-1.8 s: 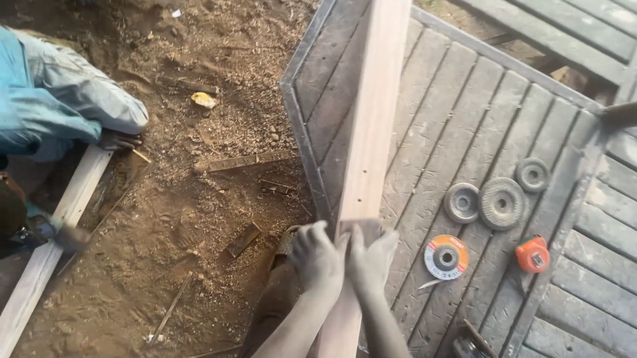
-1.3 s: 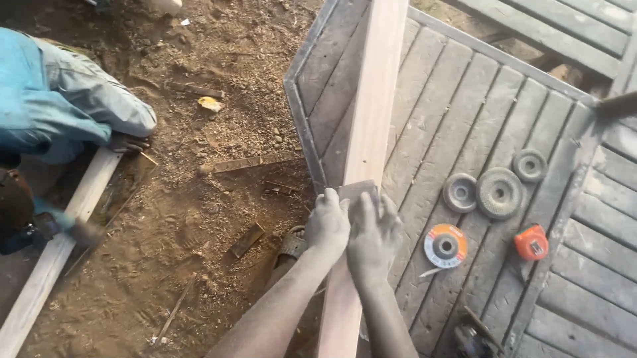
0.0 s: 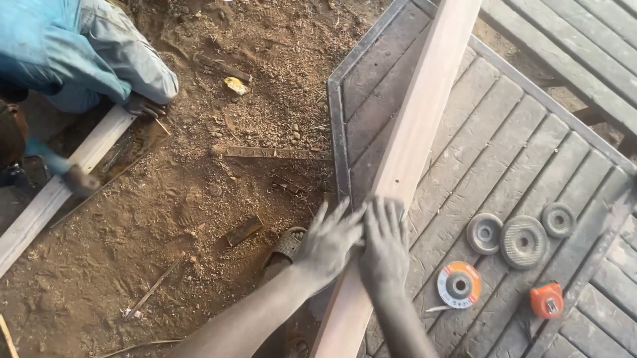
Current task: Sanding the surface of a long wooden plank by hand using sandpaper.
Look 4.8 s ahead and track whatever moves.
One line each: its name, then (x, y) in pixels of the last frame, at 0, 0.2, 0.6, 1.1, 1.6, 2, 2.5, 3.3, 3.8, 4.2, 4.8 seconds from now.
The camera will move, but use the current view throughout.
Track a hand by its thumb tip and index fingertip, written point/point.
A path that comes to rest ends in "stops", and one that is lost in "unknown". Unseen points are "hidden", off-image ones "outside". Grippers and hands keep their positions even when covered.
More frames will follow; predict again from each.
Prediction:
folded piece of sandpaper: (384, 211) (396, 174) (410, 153) (411, 130) (396, 186) (451, 44) (408, 186) (424, 131) (424, 137) stops
left hand: (353, 230)/(368, 230) (367, 203)/(377, 191) (378, 181)/(389, 167) (387, 156)/(394, 146) (369, 207)/(379, 208) (431, 60)/(437, 59) (375, 217)/(387, 209) (403, 152)/(405, 142) (405, 158)/(406, 149) (403, 163)/(404, 155) (415, 167)/(413, 160)
right hand: (369, 239)/(368, 202) (381, 204)/(379, 169) (393, 183)/(392, 149) (394, 163)/(393, 126) (379, 223)/(381, 182) (435, 63)/(436, 45) (385, 218)/(390, 184) (404, 161)/(407, 122) (407, 165)/(408, 127) (409, 172)/(410, 131) (416, 174)/(415, 136)

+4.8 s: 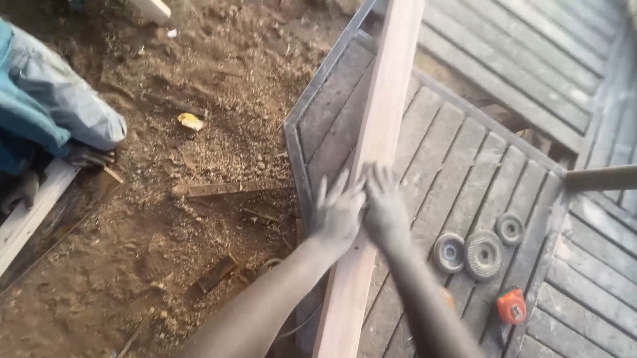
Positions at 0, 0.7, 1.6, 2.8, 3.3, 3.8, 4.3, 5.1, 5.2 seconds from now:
folded piece of sandpaper: (378, 175) (380, 191) outside (377, 268) (383, 290) (378, 306) (385, 324) (373, 334) (371, 337)
left hand: (371, 202)/(369, 195) (372, 222)/(370, 207) outside (330, 310)/(323, 306) (326, 312)/(320, 309) (325, 309)/(321, 307) (319, 281)/(315, 290) stops
right hand: (374, 206)/(368, 171) (374, 223)/(368, 187) outside (367, 279)/(369, 257) (378, 289)/(376, 289) (363, 310)/(378, 291) (368, 327)/(391, 307) (360, 333)/(390, 307) (356, 337)/(395, 309)

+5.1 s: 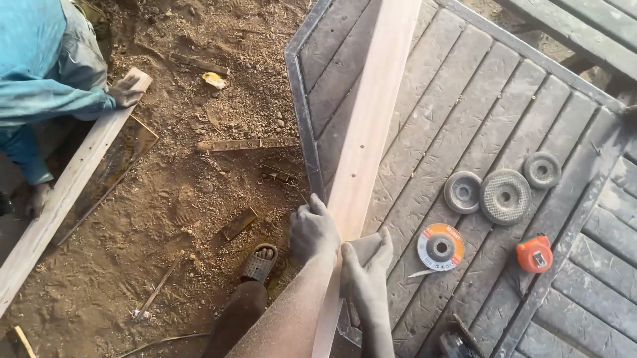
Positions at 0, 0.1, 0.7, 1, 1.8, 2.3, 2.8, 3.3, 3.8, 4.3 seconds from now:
folded piece of sandpaper: (363, 252) (361, 254) (380, 215) (380, 207) (370, 238) (379, 212) (383, 138) (380, 135) (403, 89) outside
left hand: (310, 194)/(313, 214) (310, 194)/(312, 213) (311, 196)/(311, 212) (312, 196)/(309, 209) (311, 196)/(310, 210) (312, 197)/(311, 211) (311, 193)/(312, 207) (325, 180)/(313, 158) (376, 3)/(382, 3) (377, 6)/(379, 11)
right hand: (348, 246)/(385, 230) (343, 249)/(391, 232) (365, 210)/(392, 211) (368, 194)/(390, 197) (354, 222)/(377, 229) (368, 201)/(383, 206) (375, 130)/(401, 129) (378, 129)/(392, 134) (415, 72)/(412, 87) outside

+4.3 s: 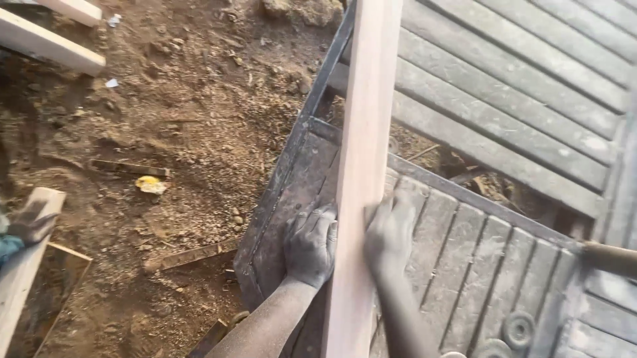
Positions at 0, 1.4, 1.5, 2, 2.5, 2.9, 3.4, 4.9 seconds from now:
folded piece of sandpaper: (384, 209) (367, 231) (371, 181) (380, 144) (370, 144) (351, 188) (346, 316) outside
left hand: (335, 222)/(336, 215) (325, 199)/(336, 181) (322, 201)/(332, 184) (319, 198)/(327, 184) (329, 202)/(332, 185) (299, 198)/(313, 174) (301, 193)/(313, 172) (301, 191)/(311, 173)
right hand: (390, 191)/(390, 187) (375, 221)/(383, 213) (375, 175)/(384, 170) (374, 138)/(407, 118) (365, 133)/(393, 110) (345, 181)/(352, 180) (361, 237)/(385, 204) (309, 328)/(350, 308)

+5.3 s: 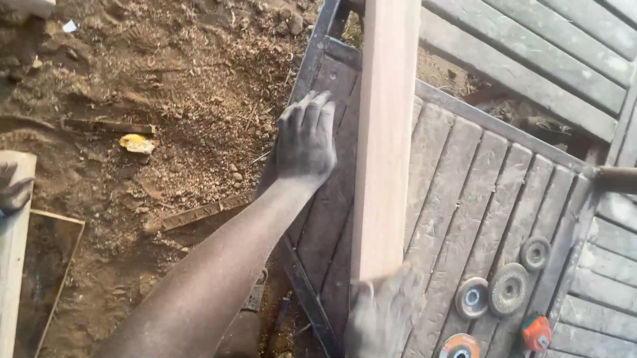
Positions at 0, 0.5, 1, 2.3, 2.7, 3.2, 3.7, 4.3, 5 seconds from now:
folded piece of sandpaper: (380, 287) (396, 205) (398, 37) (395, 86) (394, 138) (389, 207) (407, 111) (404, 146) (408, 231)
left hand: (324, 122)/(334, 102) (328, 116)/(333, 99) (335, 115)/(335, 91) (334, 119)/(338, 98) (338, 107)/(340, 91) (335, 115)/(339, 93) (335, 121)/(342, 101) (336, 113)/(337, 112) (343, 110)/(339, 114)
right hand: (370, 213)/(399, 195) (390, 199)/(424, 178) (387, 21)/(430, 7) (357, 119)/(378, 84) (360, 159)/(382, 128) (350, 235)/(373, 203) (374, 131)/(402, 99) (379, 165)/(398, 132) (355, 268)/(387, 227)

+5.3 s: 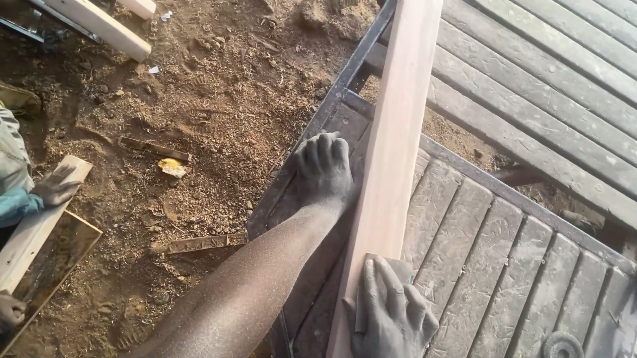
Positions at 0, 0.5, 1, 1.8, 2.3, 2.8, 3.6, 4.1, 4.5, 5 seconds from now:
folded piece of sandpaper: (386, 278) (382, 228) (387, 190) (391, 172) (378, 215) (393, 179) (395, 187) (364, 320) (357, 355) outside
left hand: (341, 146)/(338, 150) (343, 147)/(340, 148) (347, 213)/(342, 185) (343, 213)/(338, 184) (343, 216)/(334, 189) (341, 213)/(337, 188) (331, 211)/(338, 187) (320, 241)/(341, 211) (332, 237)/(321, 204) (341, 255)/(332, 218)
right hand: (345, 295)/(369, 261) (350, 250)/(358, 214) (363, 208)/(364, 178) (373, 191)/(371, 159) (356, 245)/(353, 208) (381, 205)/(371, 168) (392, 208)/(378, 173) (358, 357)/(343, 302) outside/(332, 340) outside/(334, 354)

